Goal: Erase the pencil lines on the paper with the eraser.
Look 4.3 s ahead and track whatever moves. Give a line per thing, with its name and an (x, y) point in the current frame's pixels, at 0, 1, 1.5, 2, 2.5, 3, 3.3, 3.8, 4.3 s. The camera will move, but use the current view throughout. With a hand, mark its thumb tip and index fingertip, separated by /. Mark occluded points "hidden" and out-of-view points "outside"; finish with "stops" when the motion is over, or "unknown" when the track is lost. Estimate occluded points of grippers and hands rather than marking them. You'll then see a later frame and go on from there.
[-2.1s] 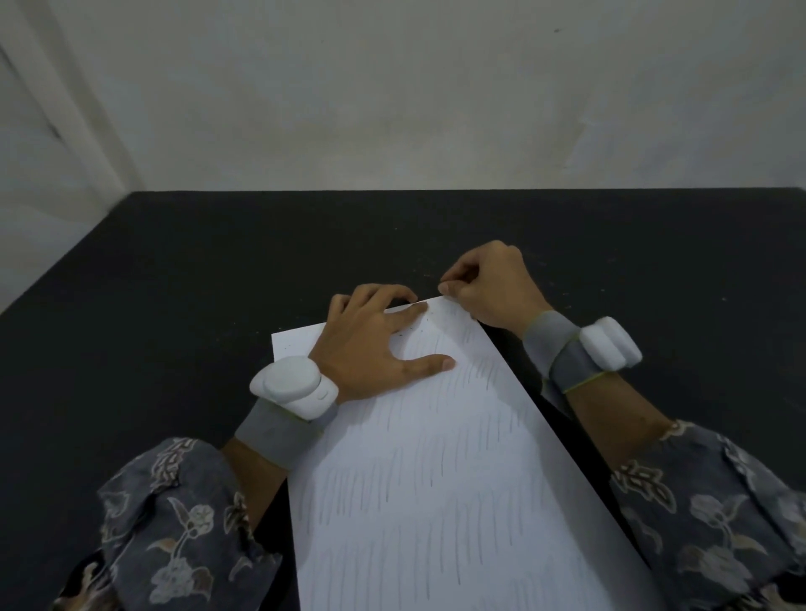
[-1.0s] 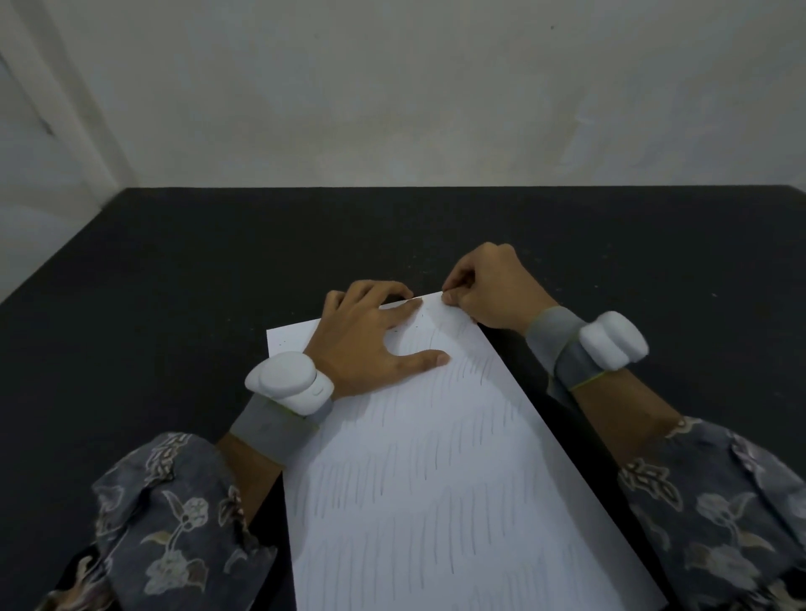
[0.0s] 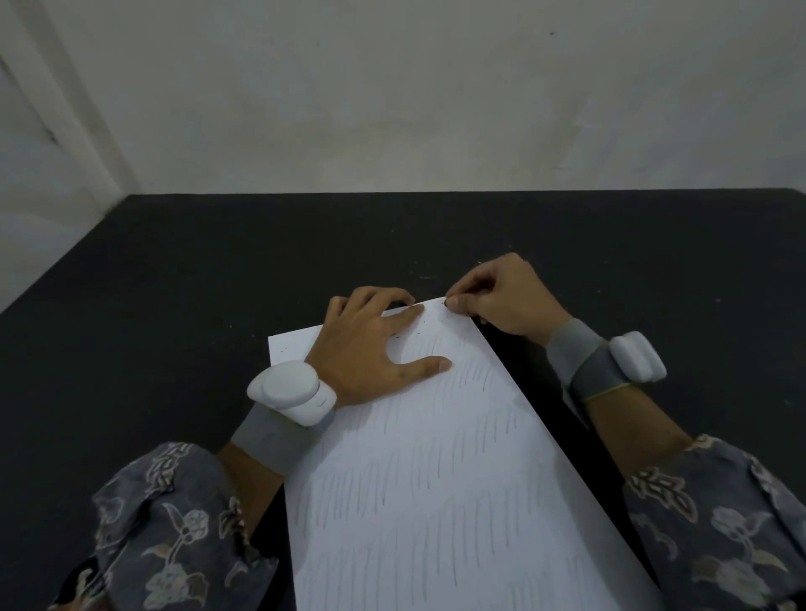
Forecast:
white paper sheet with pencil lines: (427, 465) (427, 465) (427, 465) (432, 465) (471, 461) (482, 455) stops
small black eraser: (447, 302) (449, 315) (474, 280) (445, 304) (463, 284) (431, 312) (434, 315) (435, 309) (438, 319)
left hand: (447, 358)/(427, 301) (447, 357)/(427, 303) (449, 360)/(426, 301) (450, 357)/(442, 315) (460, 362)/(430, 311) (455, 358)/(432, 306) (454, 358)/(427, 301) stops
right hand: (449, 299)/(444, 296) (448, 310)/(443, 302) (473, 279)/(471, 272) (448, 305)/(441, 306) (461, 281)/(458, 276) (430, 311)/(425, 309) (434, 309)/(431, 307) (435, 308)/(432, 305) (437, 316)/(432, 313)

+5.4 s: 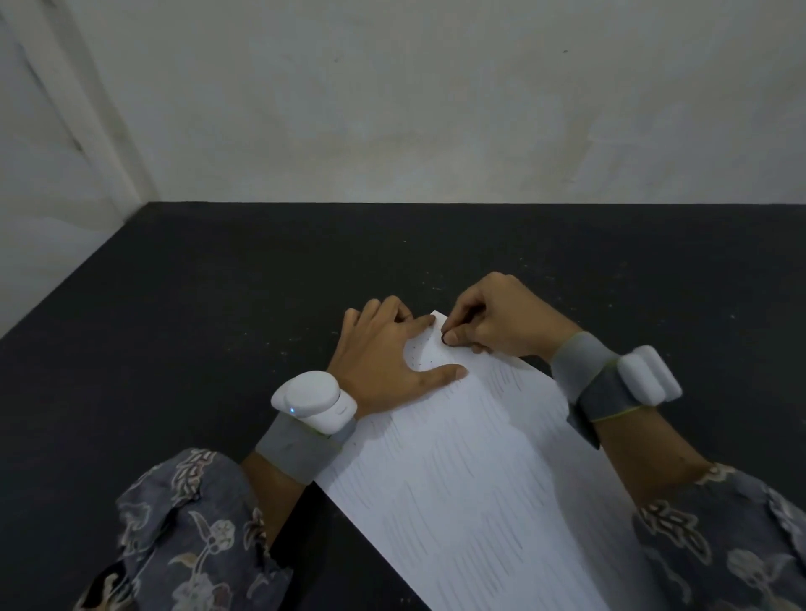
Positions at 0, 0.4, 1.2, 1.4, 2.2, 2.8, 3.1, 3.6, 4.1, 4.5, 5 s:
white paper sheet with pencil lines: (495, 467) (495, 467) (495, 467) (495, 467) (481, 466) (424, 435) (457, 463) (543, 482) (528, 474) (527, 472) (531, 481)
small black eraser: (445, 338) (442, 331) (444, 332) (441, 312) (449, 304) (488, 299) (464, 314) (476, 327) (415, 347) (407, 344) (415, 339)
left hand: (465, 370)/(437, 308) (464, 371)/(437, 311) (466, 371)/(438, 313) (466, 370)/(437, 310) (447, 376)/(412, 295) (395, 352)/(352, 306) (422, 370)/(381, 324) (450, 405)/(436, 324) (442, 401)/(418, 322) stops
right hand: (443, 336)/(438, 334) (442, 329)/(436, 325) (444, 331)/(443, 329) (442, 309)/(438, 310) (453, 301)/(450, 300) (488, 297)/(487, 292) (464, 309)/(464, 306) (473, 327)/(471, 321) (414, 348)/(409, 337) (408, 342)/(400, 333) (415, 338)/(412, 335)

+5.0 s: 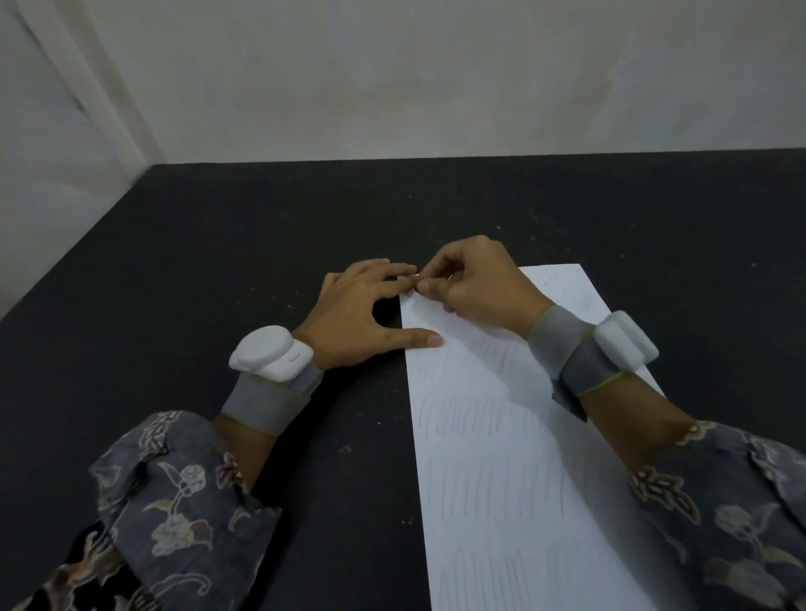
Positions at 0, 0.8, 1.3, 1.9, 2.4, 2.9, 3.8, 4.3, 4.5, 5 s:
small black eraser: (418, 286) (412, 291) (415, 286) (414, 289) (408, 297) (409, 295) (418, 273) (413, 294) (409, 296) (404, 305)
right hand: (418, 285)/(415, 283) (412, 284)/(407, 283) (413, 279)/(409, 279) (412, 281)/(408, 279) (409, 290)/(401, 286) (410, 287)/(403, 284) (416, 271)/(414, 269) (412, 292)/(402, 283) (409, 294)/(398, 287) (404, 301)/(394, 296)

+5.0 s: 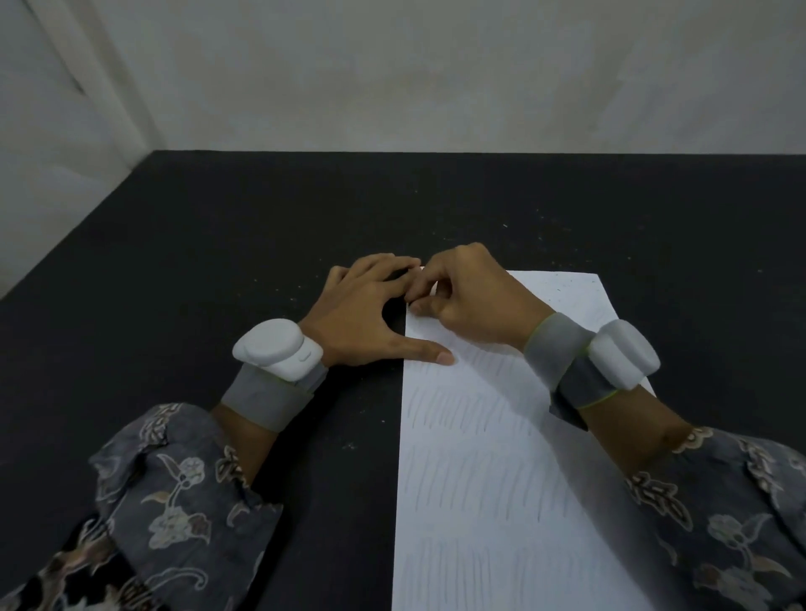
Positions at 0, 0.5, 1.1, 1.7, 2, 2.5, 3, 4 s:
small black eraser: (411, 306) (411, 313) (407, 316) (418, 295) (428, 298) (421, 294) (412, 313) (419, 304)
right hand: (411, 303)/(400, 297) (411, 310)/(400, 304) (406, 315)/(395, 309) (418, 294)/(411, 288) (427, 295)/(420, 288) (421, 291)/(413, 284) (413, 308)/(404, 302) (416, 302)/(407, 296)

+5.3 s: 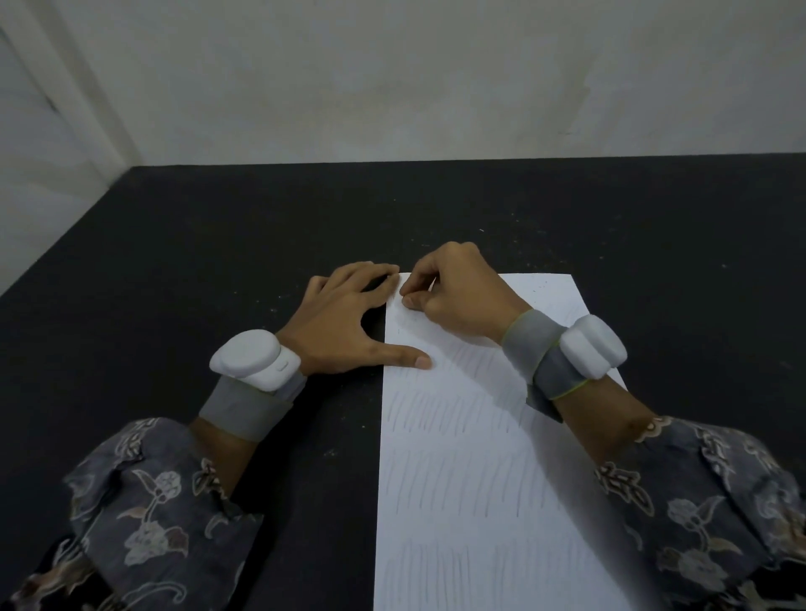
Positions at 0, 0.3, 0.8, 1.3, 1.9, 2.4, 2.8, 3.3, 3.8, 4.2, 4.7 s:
small black eraser: (404, 300) (401, 305) (395, 331) (397, 312) (395, 325) (413, 280) (421, 257) (419, 272) (406, 309) (404, 313) (396, 336)
right hand: (402, 296)/(395, 292) (398, 302)/(389, 297) (395, 329)/(386, 325) (395, 310)/(387, 303) (396, 319)/(388, 317) (411, 279)/(406, 275) (423, 256)/(413, 256) (424, 271)/(416, 273) (404, 306)/(399, 303) (401, 309)/(396, 305) (398, 334)/(393, 332)

